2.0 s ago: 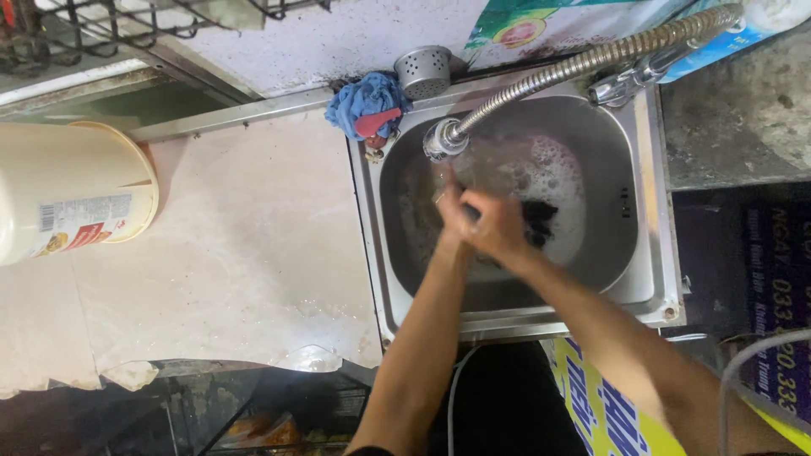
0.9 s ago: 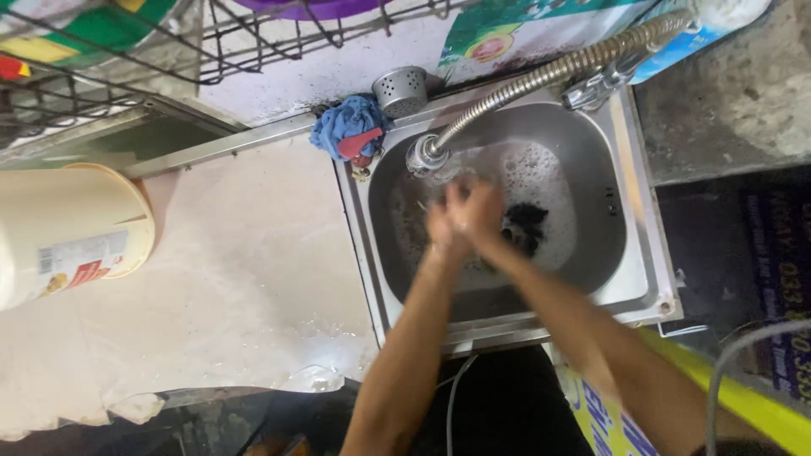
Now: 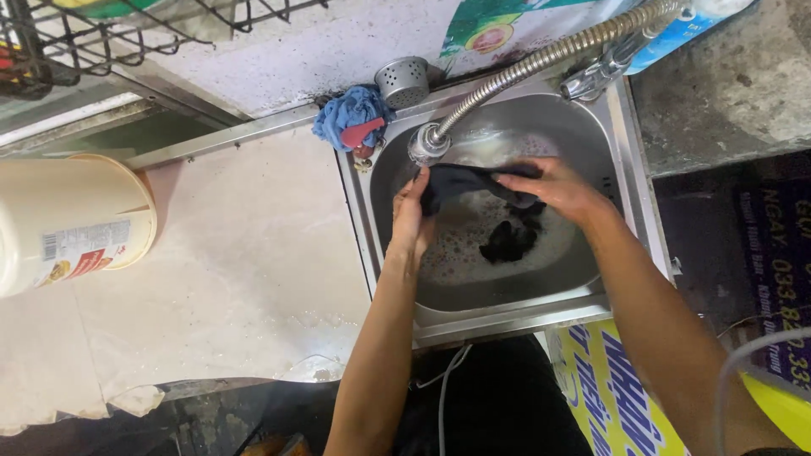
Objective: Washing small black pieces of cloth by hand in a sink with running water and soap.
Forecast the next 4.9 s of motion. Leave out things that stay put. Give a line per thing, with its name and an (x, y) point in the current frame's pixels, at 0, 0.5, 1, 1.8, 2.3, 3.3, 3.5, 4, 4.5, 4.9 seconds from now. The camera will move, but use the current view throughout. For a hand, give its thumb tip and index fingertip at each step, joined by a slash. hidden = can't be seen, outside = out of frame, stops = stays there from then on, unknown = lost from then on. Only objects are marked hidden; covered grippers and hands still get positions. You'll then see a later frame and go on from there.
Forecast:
small black cloth: (474, 181) (458, 164) (448, 182) (438, 198) (435, 202) (448, 204) (477, 214) (465, 214) (478, 201) (517, 163)
left hand: (428, 171)/(440, 172) (432, 172)/(411, 162) (412, 184)/(422, 175) (452, 193)/(467, 186) (437, 191)/(457, 184) (428, 177)/(443, 174) (452, 186)/(465, 181) (452, 184)/(468, 176) (453, 175)/(475, 163) (441, 201)/(481, 198)
right hand: (502, 178)/(495, 172) (482, 169)/(491, 141) (457, 192)/(462, 179) (442, 182)/(446, 196) (468, 185)/(453, 192) (438, 201)/(438, 212) (449, 179)/(454, 192) (459, 168)/(461, 179) (472, 183)/(471, 172) (497, 150)/(502, 132)

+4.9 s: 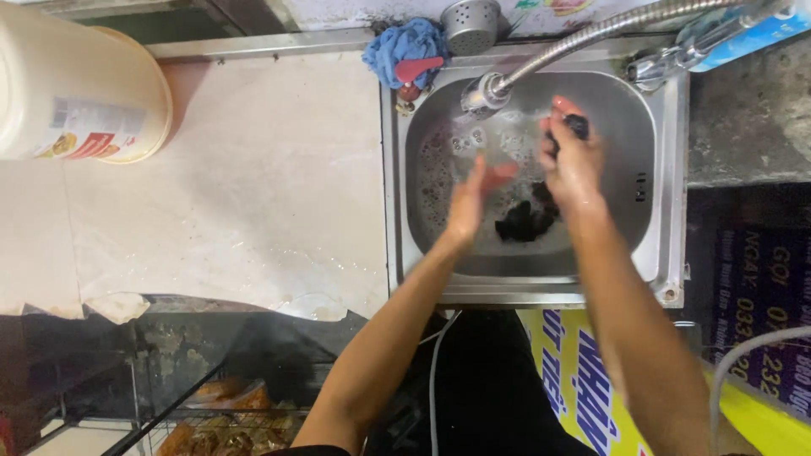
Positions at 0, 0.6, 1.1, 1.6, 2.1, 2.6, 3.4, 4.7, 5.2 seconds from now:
small black cloth: (572, 129) (594, 121) (360, 155) (275, 184) stops
small black cloth: hidden hidden hidden (512, 217) (538, 179) (536, 182) (506, 130) (482, 153) (497, 170)
left hand: (477, 158)/(514, 165) (462, 181)/(471, 181) (445, 178)/(454, 180) (488, 200)/(497, 189) (517, 208)/(519, 188) (485, 179)/(487, 171) (451, 118)/(445, 108) (460, 142)/(480, 142) (473, 147)/(486, 144)
right hand: (549, 114)/(556, 97) (575, 93)/(578, 122) (423, 148)/(426, 109) (517, 223)/(514, 212) (553, 168)/(548, 154) (583, 145)/(575, 137) (559, 119)/(558, 119) (478, 159)/(488, 163) (479, 147)/(482, 167)

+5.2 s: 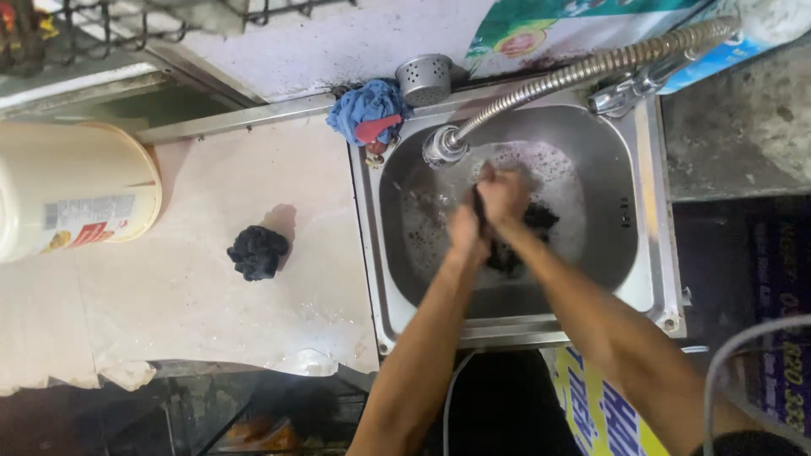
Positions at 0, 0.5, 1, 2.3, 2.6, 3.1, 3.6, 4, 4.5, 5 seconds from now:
small black cloth: (479, 209) (452, 187) (465, 181) (461, 211) (451, 210) (470, 207) (484, 222) (495, 184) (555, 183) (514, 203)
left hand: (456, 186)/(469, 181) (423, 179)/(427, 174) (437, 174)/(449, 176) (458, 197)/(470, 194) (451, 194)/(464, 188) (468, 190)/(475, 194) (468, 191)/(482, 192) (455, 182)/(484, 174) (444, 207)/(464, 206) (486, 249)/(472, 222)
right hand: (454, 194)/(460, 210) (502, 160)/(514, 160) (490, 167)/(480, 154) (441, 197)/(444, 203) (465, 175)/(464, 191) (469, 175)/(467, 201) (478, 173)/(480, 189) (482, 178)/(480, 164) (562, 125)/(552, 168) (485, 201)/(494, 205)

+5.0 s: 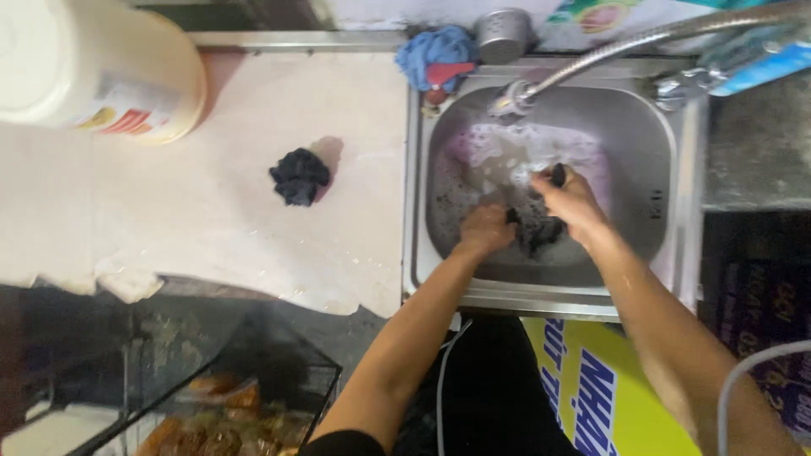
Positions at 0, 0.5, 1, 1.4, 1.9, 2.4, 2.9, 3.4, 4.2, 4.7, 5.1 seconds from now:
small black cloth: (556, 177) (339, 139) stops
small black cloth: (530, 231) (532, 228) (533, 227) (537, 181) (547, 172) (556, 154) (523, 144) (521, 167) (559, 155) (542, 170) (511, 162)
left hand: (517, 219)/(506, 191) (522, 212)/(517, 209) (540, 209)/(537, 202) (526, 145)/(512, 104) (492, 144)/(456, 99) (491, 150)/(474, 125) (512, 154)/(497, 143) (500, 129)/(520, 131) (516, 127)/(532, 135) (539, 143)/(545, 141) (499, 147)/(506, 144)
right hand: (535, 164)/(541, 172) (502, 167)/(504, 140) (542, 251)/(538, 212) (553, 222)/(554, 210) (623, 177)/(611, 174) (625, 133)/(619, 135) (546, 158)/(548, 141) (532, 174)/(518, 165) (565, 162)/(563, 139) (513, 152)/(529, 164) (504, 146)/(509, 159)

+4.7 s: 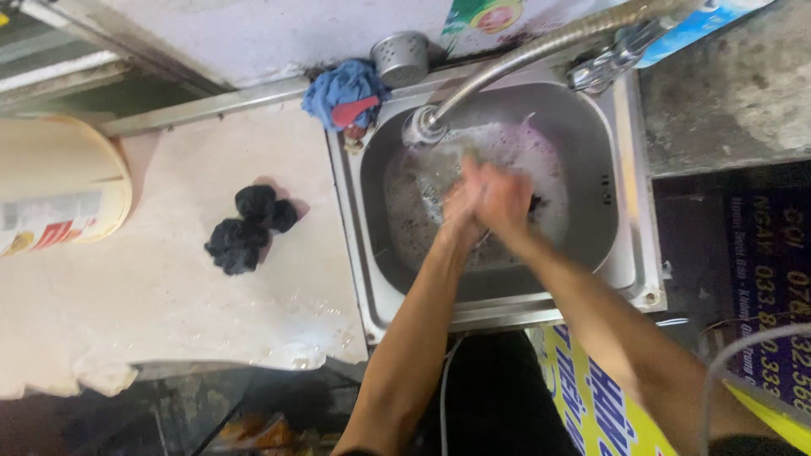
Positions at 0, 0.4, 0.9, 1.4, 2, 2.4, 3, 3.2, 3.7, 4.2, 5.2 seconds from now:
small black cloth: (476, 200) (450, 193) (459, 201) (466, 227) (441, 171) (448, 179) (464, 212) (441, 187) (433, 186) (448, 179) (452, 183)
left hand: (472, 169)/(480, 164) (442, 174)/(449, 168) (446, 184)/(461, 175) (445, 193)/(463, 187) (461, 189)/(448, 154) (425, 178)/(424, 180) (453, 189)/(461, 186) (443, 187)/(461, 182) (420, 168)/(422, 163) (429, 172)/(429, 169) (422, 169)/(428, 163)
right hand: (443, 189)/(464, 196) (438, 181)/(447, 190) (436, 190)/(445, 195) (463, 166)/(467, 169) (485, 176)/(475, 149) (454, 176)/(463, 173) (436, 192)/(442, 198) (449, 169)/(453, 182) (480, 134)/(488, 157) (457, 191)/(461, 174) (474, 179)/(465, 174)

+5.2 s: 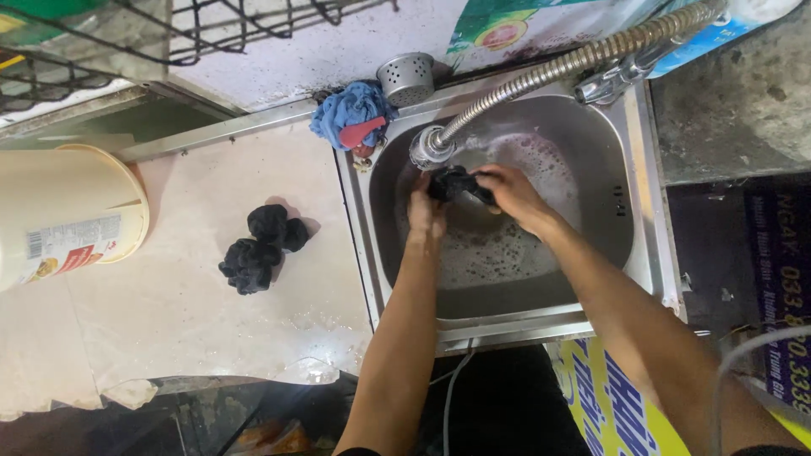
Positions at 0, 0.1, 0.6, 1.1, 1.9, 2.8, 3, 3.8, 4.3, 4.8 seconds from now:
small black cloth: (459, 185) (470, 189) (456, 194) (454, 212) (444, 211) (526, 173) (527, 170) (300, 242) stops
small black cloth: (532, 215) (532, 215) (532, 215) (532, 215) (532, 215) (532, 215) (532, 215) (508, 228) (492, 238) (496, 205)
left hand: (428, 173)/(433, 166) (430, 171)/(436, 162) (447, 179)/(461, 173) (462, 192)/(470, 190) (426, 176)/(446, 174) (443, 208)/(459, 201) (452, 211)/(458, 210) (438, 207)/(445, 196) (454, 209)/(469, 200) (437, 199)/(452, 210)
right hand: (480, 182)/(470, 176) (486, 175)/(476, 171) (439, 214)/(451, 217) (464, 171)/(463, 187) (446, 199)/(437, 195) (514, 137)/(508, 159) (519, 111)/(524, 150) (431, 190)/(426, 171) (479, 219)/(486, 221) (537, 167)/(527, 169)

